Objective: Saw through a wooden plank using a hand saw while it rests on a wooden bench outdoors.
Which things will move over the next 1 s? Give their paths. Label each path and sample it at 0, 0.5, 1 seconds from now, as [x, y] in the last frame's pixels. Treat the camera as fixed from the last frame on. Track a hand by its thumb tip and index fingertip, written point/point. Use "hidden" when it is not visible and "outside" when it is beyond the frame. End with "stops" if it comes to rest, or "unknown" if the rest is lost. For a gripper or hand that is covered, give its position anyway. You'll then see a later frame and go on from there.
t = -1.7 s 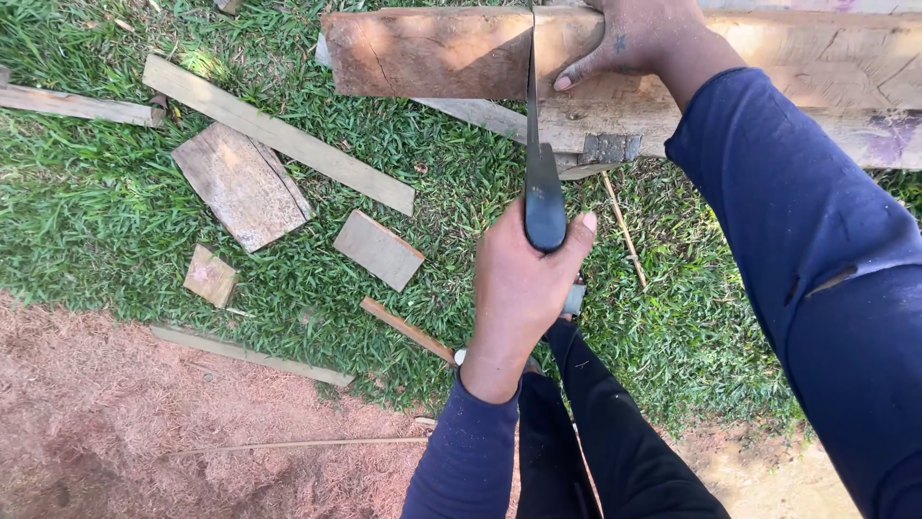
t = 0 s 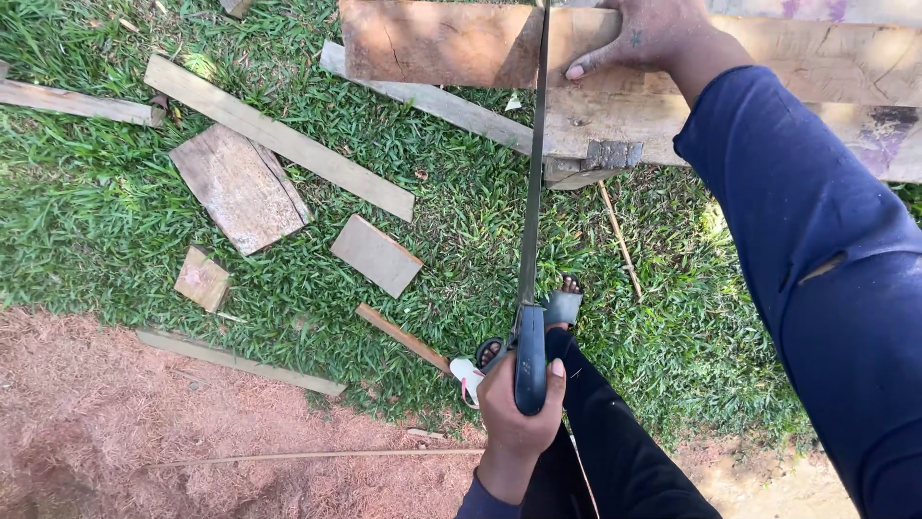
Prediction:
left hand: [558, 362]/[543, 369] [560, 350]/[549, 344] [559, 337]/[553, 326]

